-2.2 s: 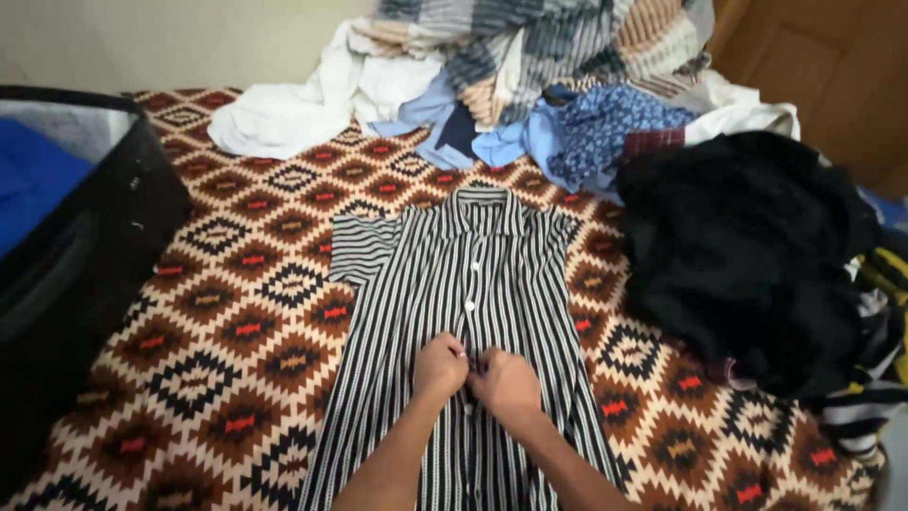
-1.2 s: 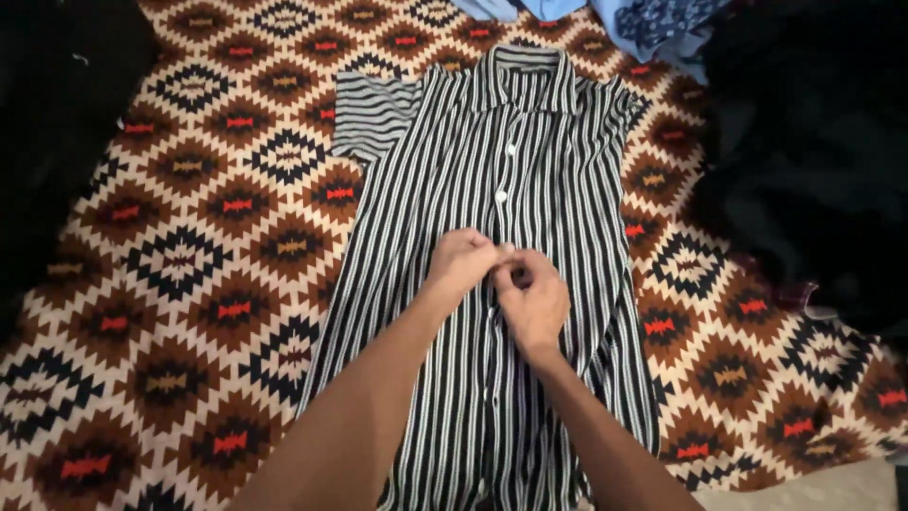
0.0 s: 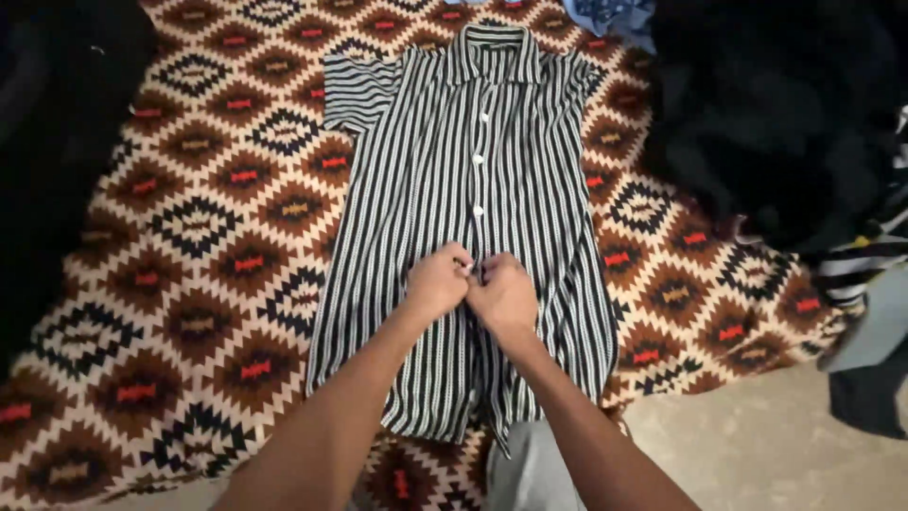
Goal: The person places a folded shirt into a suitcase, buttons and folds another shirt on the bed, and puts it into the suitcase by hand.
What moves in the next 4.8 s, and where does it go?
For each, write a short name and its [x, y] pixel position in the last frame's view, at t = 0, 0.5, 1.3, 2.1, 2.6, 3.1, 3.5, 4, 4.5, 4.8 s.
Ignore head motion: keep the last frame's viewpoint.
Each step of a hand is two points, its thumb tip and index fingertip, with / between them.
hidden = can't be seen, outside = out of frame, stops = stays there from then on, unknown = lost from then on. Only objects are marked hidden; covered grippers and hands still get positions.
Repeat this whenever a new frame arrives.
black and white striped shirt: [472, 220] [461, 231] [457, 230] [469, 243] [472, 207] [464, 208] [461, 210] [463, 211] [466, 217] [471, 220]
left hand: [469, 267]/[470, 264] [459, 272]/[461, 270] [467, 278]/[462, 275] [463, 278]/[467, 275] [464, 302]/[466, 292] [466, 298]/[466, 301] [463, 301]/[463, 296] [469, 302]/[466, 300] [462, 300]/[459, 296] [470, 350]/[471, 343]
right hand: [472, 272]/[492, 266] [476, 276]/[476, 278] [468, 286]/[472, 283] [495, 277]/[489, 280] [475, 312]/[486, 305] [472, 314]/[477, 311] [479, 316]/[473, 309] [472, 310]/[472, 313] [487, 314]/[481, 317] [475, 358]/[481, 352]

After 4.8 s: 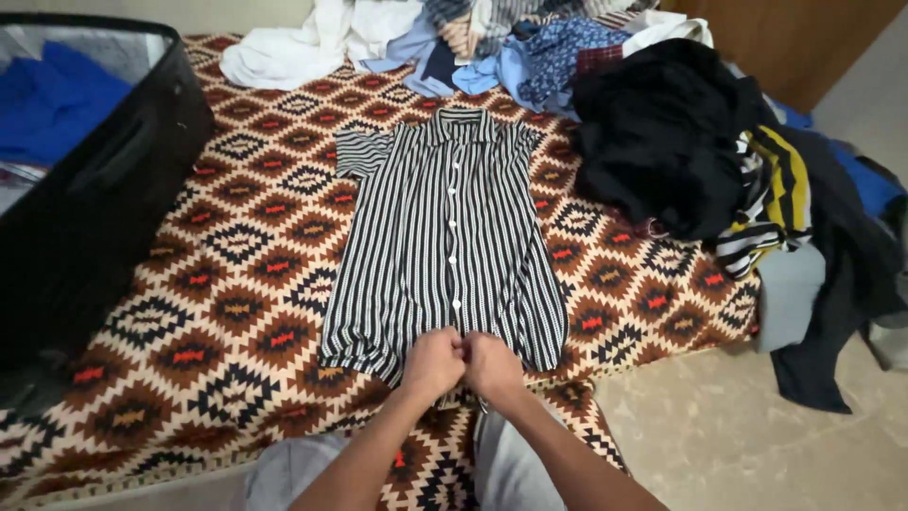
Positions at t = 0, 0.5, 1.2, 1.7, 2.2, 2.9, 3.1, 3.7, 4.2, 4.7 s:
black and white striped shirt: [448, 241] [440, 231] [439, 226] [444, 228] [442, 212] [445, 224] [452, 245] [456, 327] [455, 291] [461, 236]
left hand: [456, 350]/[455, 346] [446, 356]/[444, 349] [455, 288]/[455, 286] [458, 297]/[460, 295] [456, 294]/[453, 291] [398, 262]/[395, 253] [384, 263]/[384, 258] [410, 352]/[405, 348] [479, 255]/[473, 271] [488, 176]/[493, 180]
right hand: [460, 356]/[465, 352] [457, 351]/[461, 342] [466, 299]/[464, 298] [471, 306]/[474, 308] [483, 295]/[475, 303] [494, 247]/[489, 242] [520, 243]/[510, 236] [536, 310]/[527, 305] [530, 245]/[533, 252] [527, 207]/[505, 218]

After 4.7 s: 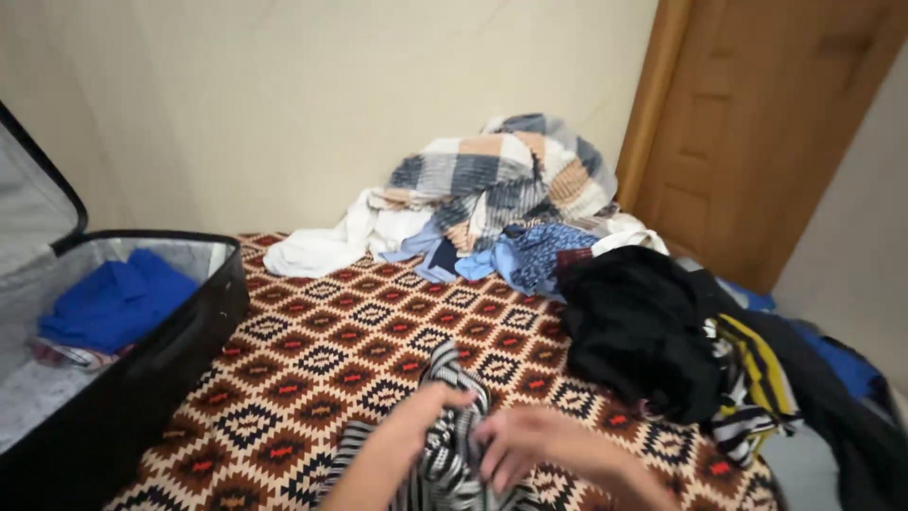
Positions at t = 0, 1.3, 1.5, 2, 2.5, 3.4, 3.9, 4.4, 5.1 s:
black and white striped shirt: [447, 454] [522, 473] [470, 466] [446, 478] [410, 340] [423, 385] [393, 399] [391, 412] [397, 424]
left hand: [471, 396]/[477, 399] [310, 322]/[322, 320] [326, 370]/[317, 366] [255, 393]/[264, 389] [263, 274]/[273, 278] [362, 460]/[351, 462] [266, 482]/[248, 478] outside outside
right hand: [502, 431]/[487, 436] [649, 395]/[669, 390] [615, 446]/[619, 421] [620, 430]/[624, 409] [555, 271]/[552, 274] [526, 433]/[542, 432] [546, 453]/[554, 453] outside outside/[531, 500]

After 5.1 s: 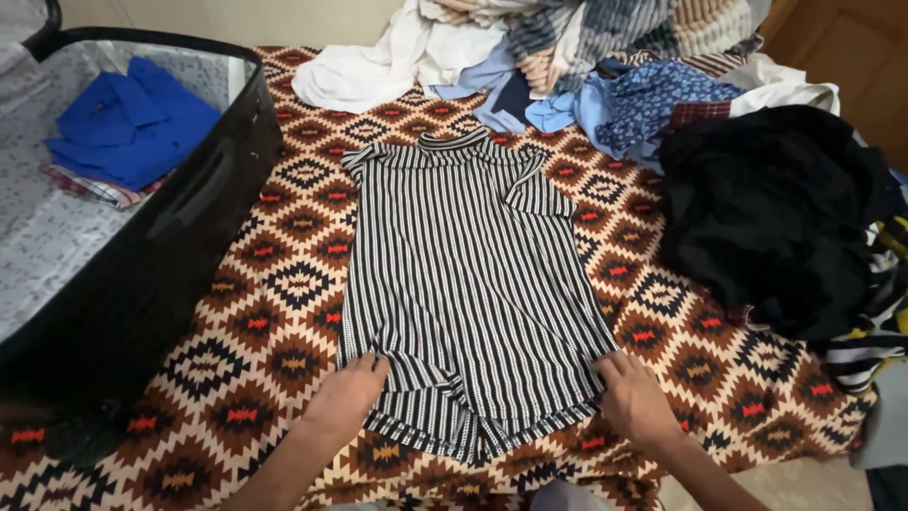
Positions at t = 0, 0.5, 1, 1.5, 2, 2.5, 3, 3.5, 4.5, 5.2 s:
black and white striped shirt: [465, 281] [447, 273] [443, 278] [446, 273] [454, 274] [454, 266] [458, 267] [455, 259] [455, 288] [463, 268]
left hand: [337, 397]/[373, 367] [263, 415]/[288, 392] [392, 427]/[401, 412] [429, 380]/[431, 389] [453, 409]/[452, 383] [450, 389]/[449, 385] [443, 388]/[448, 388] [439, 358]/[437, 368] [328, 423]/[343, 394] [404, 301]/[403, 294]
right hand: [615, 393]/[598, 366] [610, 385]/[589, 378] [558, 416]/[543, 387] [502, 443]/[506, 413] [484, 439]/[485, 425] [487, 426]/[492, 418] [555, 392]/[554, 352] [570, 379]/[569, 342] [593, 404]/[571, 384] [520, 306]/[519, 289]

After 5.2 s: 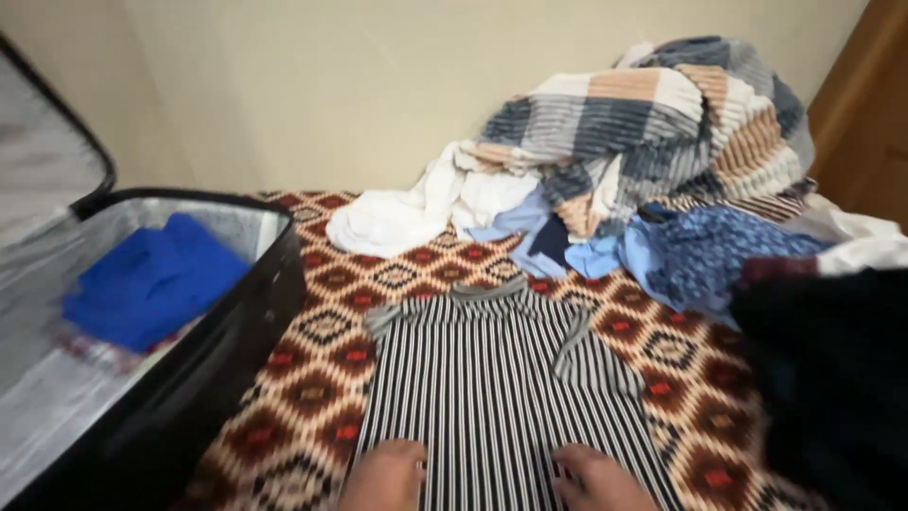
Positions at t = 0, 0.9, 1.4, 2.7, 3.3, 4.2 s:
black and white striped shirt: [490, 426] [502, 382] [489, 414] [471, 454] [477, 451] outside
left hand: [417, 474]/[417, 463] [419, 353]/[408, 326] [389, 364]/[378, 336] outside outside outside
right hand: [561, 486]/[559, 458] [561, 361]/[562, 327] [473, 371]/[481, 346] outside outside outside

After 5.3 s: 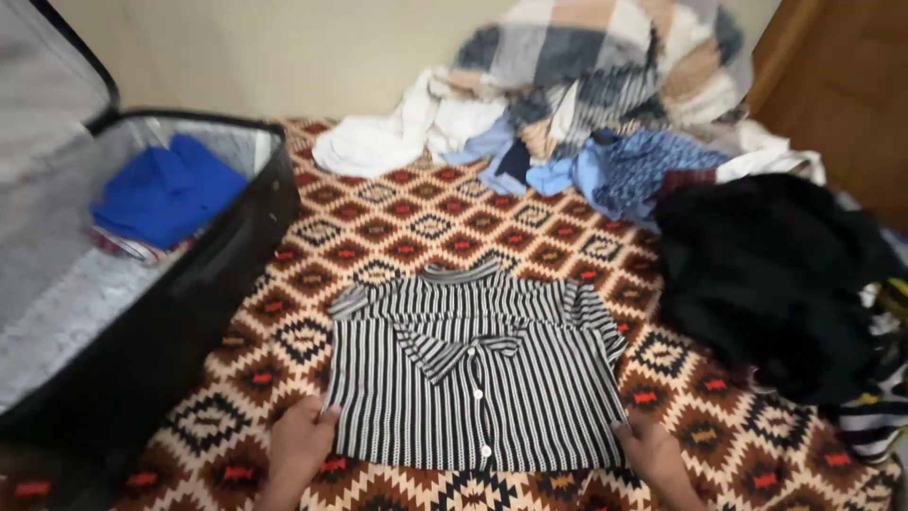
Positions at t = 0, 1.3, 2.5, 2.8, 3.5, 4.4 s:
black and white striped shirt: [475, 376] [503, 384] [472, 386] [474, 383] [483, 380] [473, 397]
left hand: [337, 405]/[330, 400] [393, 390]/[391, 349] [375, 341]/[365, 329] [449, 330]/[445, 328] [445, 351]/[441, 314] [604, 416]/[589, 372]
right hand: [616, 424]/[623, 427] [410, 395]/[418, 379] [456, 348]/[458, 325] [513, 336]/[513, 300] [558, 362]/[556, 339] [651, 377]/[676, 365]

